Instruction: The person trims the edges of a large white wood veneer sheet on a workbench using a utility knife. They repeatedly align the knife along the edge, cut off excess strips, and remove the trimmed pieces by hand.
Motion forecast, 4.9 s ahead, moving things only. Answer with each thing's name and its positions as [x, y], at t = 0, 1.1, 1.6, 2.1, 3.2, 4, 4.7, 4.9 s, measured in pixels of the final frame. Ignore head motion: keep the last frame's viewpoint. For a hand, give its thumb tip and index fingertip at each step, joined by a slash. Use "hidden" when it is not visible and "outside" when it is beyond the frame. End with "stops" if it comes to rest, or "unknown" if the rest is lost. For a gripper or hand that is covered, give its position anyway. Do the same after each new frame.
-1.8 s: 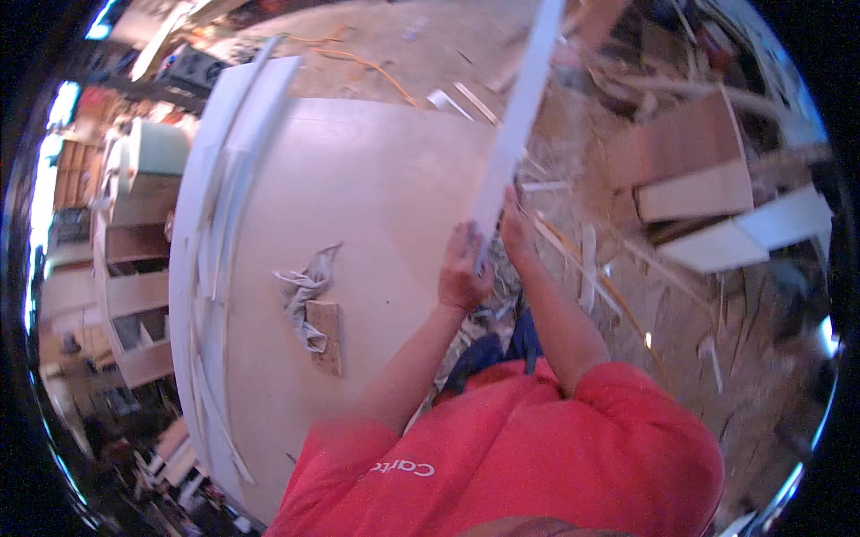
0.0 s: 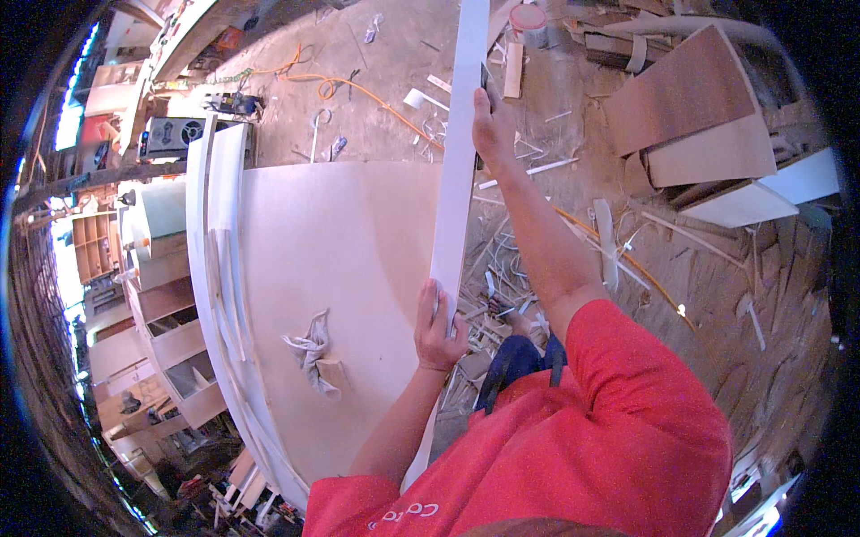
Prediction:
long white veneer strip: [447, 255] [457, 247] [469, 165] [470, 155] [468, 159] [470, 172] [447, 242] [465, 320]
flat metal trimming blade: [485, 83] [617, 174] [582, 122] [489, 46] [490, 12] outside outside outside
left hand: [453, 316]/[444, 292] [459, 302]/[438, 269] [489, 87]/[454, 61] [468, 80]/[454, 77] [466, 77]/[461, 95] [472, 80]/[466, 95] [476, 94]/[432, 81] [449, 225]/[428, 237]
right hand: [480, 91]/[480, 87] [624, 139]/[605, 161] [581, 84]/[571, 106] [486, 53]/[492, 49] [486, 18]/[487, 13] outside outside outside

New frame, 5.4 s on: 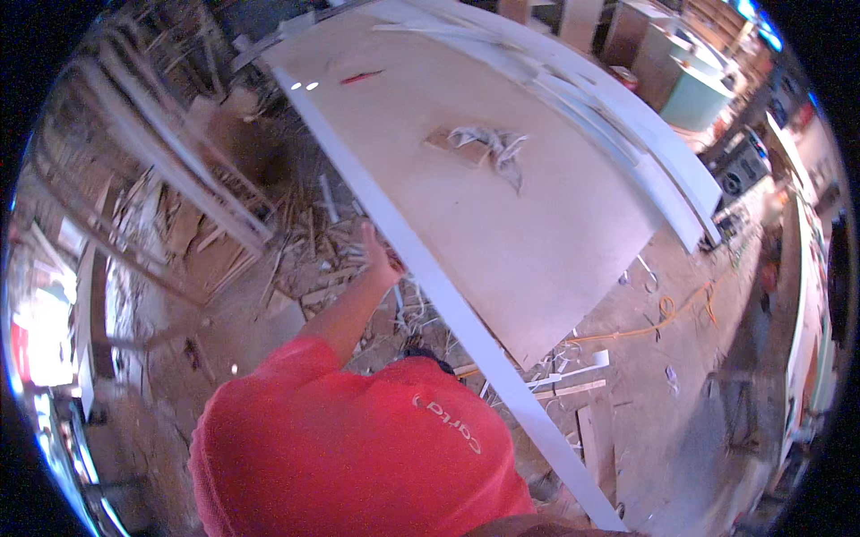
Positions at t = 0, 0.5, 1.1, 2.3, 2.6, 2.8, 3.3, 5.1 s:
long white veneer strip: [414, 258] [349, 187] [320, 130] [637, 343] [421, 168] [480, 239] [473, 258] hidden
flat metal trimming blade: hidden hidden hidden [532, 449] [548, 469] [570, 498] [618, 488] [383, 104]
left hand: [370, 237]/[390, 241] [333, 177]/[353, 178] [300, 118]/[317, 117] [295, 218]/[301, 226] [326, 235]/[323, 242] [368, 239]/[356, 239] [467, 237]/[443, 226] [303, 279]/[300, 280]
right hand: [645, 490]/[639, 489] [568, 504]/[562, 501] [506, 475]/[498, 471] [556, 445]/[545, 446] [569, 473]/[558, 470] [588, 492]/[578, 488] [640, 482]/[635, 482] [379, 113]/[390, 105]

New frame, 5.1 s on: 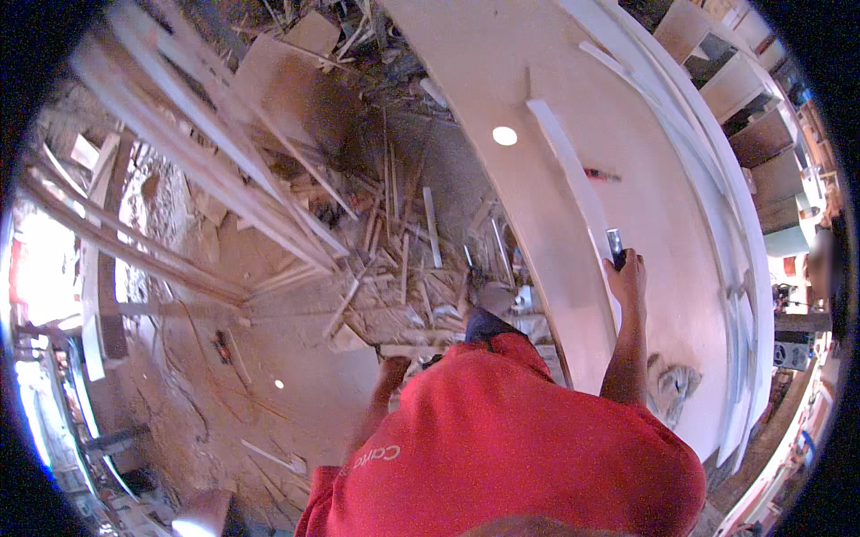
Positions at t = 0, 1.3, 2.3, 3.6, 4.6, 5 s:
long white veneer strip: hidden [569, 161] [569, 161] [474, 126] stops
flat metal trimming blade: [615, 248] [536, 137] [387, 125] [421, 89] [430, 80] [428, 82]
left hand: [409, 361]/[403, 358] [395, 45]/[394, 45] [495, 76]/[501, 79] [466, 103]/[476, 105] stops
right hand: [607, 260]/[622, 256] [531, 146]/[544, 138] [393, 116]/[391, 128] [418, 77]/[421, 95] [430, 70]/[430, 89] [428, 71]/[428, 91]

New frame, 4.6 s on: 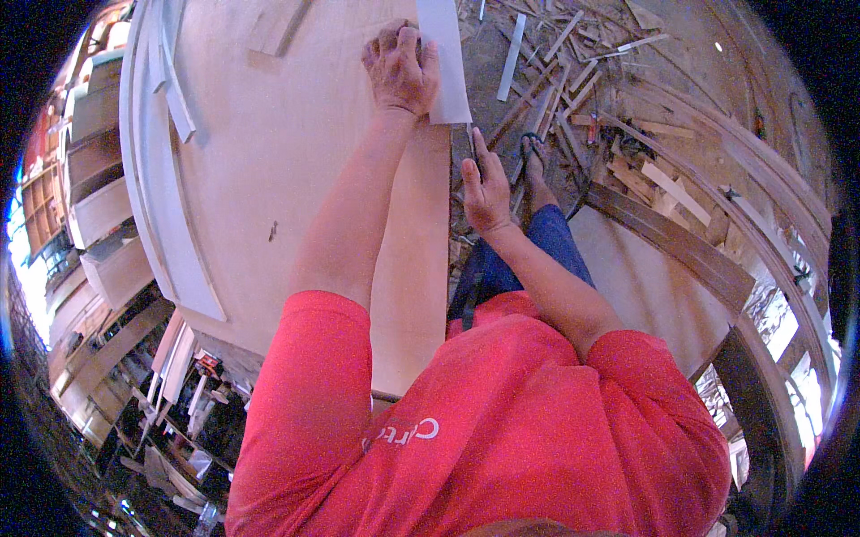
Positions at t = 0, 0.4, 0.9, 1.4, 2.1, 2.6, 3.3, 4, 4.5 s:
long white veneer strip: [441, 34] [448, 34] [449, 30] [440, 7] outside outside outside [431, 9] [434, 15]
flat metal trimming blade: [473, 145] [480, 137] [478, 123] [469, 69] outside [524, 48] [552, 131] [467, 119] [464, 122]
left hand: [435, 46]/[418, 38] [434, 46]/[423, 37] [431, 43]/[426, 36] [430, 51]/[422, 42] [422, 67]/[415, 58] [419, 64]/[408, 40] [464, 101]/[426, 79] [432, 138]/[420, 116] [431, 139]/[420, 116]
right hand: [464, 160]/[479, 132] [472, 153]/[483, 129] [476, 143]/[481, 119] [469, 84]/[475, 67] [448, 8]/[454, 9] [523, 43]/[518, 46] [561, 107]/[542, 131] [464, 142]/[473, 112] [461, 151]/[471, 125]

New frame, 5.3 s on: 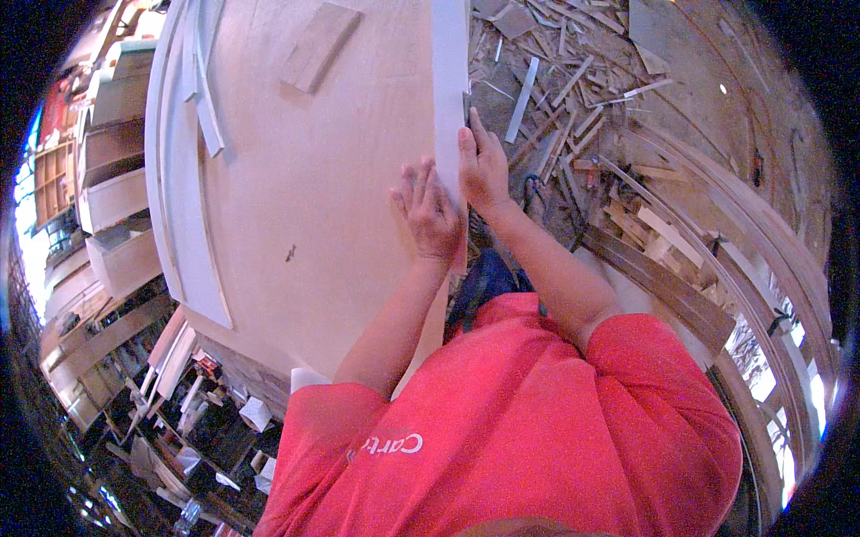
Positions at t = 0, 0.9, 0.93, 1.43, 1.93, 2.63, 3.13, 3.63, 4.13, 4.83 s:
long white veneer strip: [450, 60] [445, 18] [448, 15] [452, 28] [452, 43] [450, 37] outside outside outside outside
flat metal trimming blade: [468, 110] [460, 66] [462, 66] [470, 108] [470, 109] [468, 47] [526, 99] [569, 145] [474, 106] [503, 74]
left hand: [440, 189]/[432, 166] [462, 204]/[424, 163] [463, 205]/[426, 162] [463, 244]/[430, 202] [462, 254]/[430, 213] [460, 256]/[429, 213] [463, 229]/[401, 194] [449, 149]/[412, 132] [435, 248]/[400, 228] [450, 206]/[422, 190]
right hand: [463, 132]/[476, 114] [460, 82]/[467, 72] [461, 82]/[468, 72] [466, 125]/[475, 111] [464, 128]/[476, 111] [464, 61]/[469, 58] [527, 102]/[524, 99] [558, 107]/[556, 114] [450, 94]/[460, 88] [481, 47]/[484, 50]

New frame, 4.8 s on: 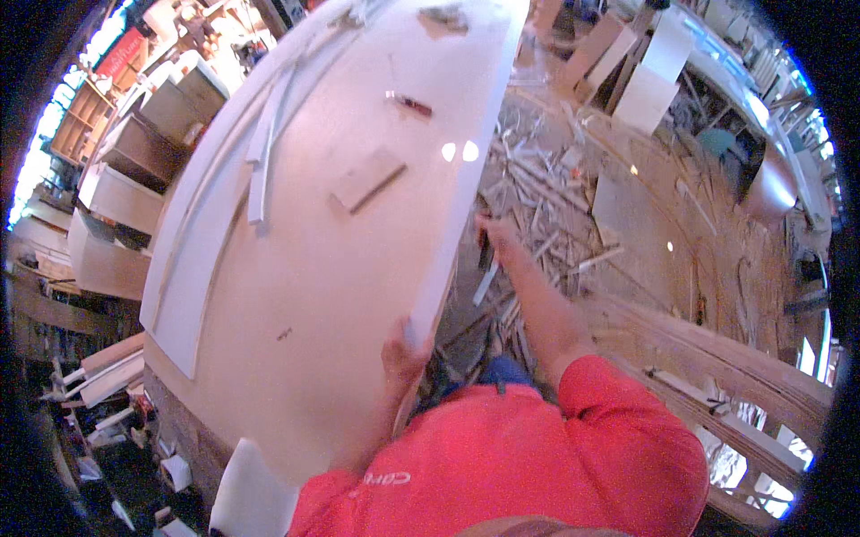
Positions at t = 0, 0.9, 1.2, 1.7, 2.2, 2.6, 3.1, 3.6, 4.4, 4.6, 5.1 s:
long white veneer strip: [477, 134] [469, 205] [465, 206] [466, 201] [466, 199] [465, 199] [463, 190] [466, 183] [480, 165] [482, 161] [490, 114]
flat metal trimming blade: [484, 242] [475, 264] [466, 250] [471, 227] [475, 213] [479, 197] [479, 188] [490, 153] [507, 112] [507, 115] [499, 116]
left hand: [426, 335]/[406, 318] [443, 299]/[429, 281] [431, 298]/[426, 283] [432, 302]/[427, 286] unknown
right hand: [473, 218]/[474, 221] [471, 264]/[471, 259] [459, 265]/[468, 258] [465, 239]/[476, 231] [469, 225]/[476, 219] [472, 210]/[481, 202] [474, 197]/[481, 191] [486, 161]/[490, 158] [503, 110]/[500, 114] [502, 112]/[500, 115] [494, 122]/[497, 120]

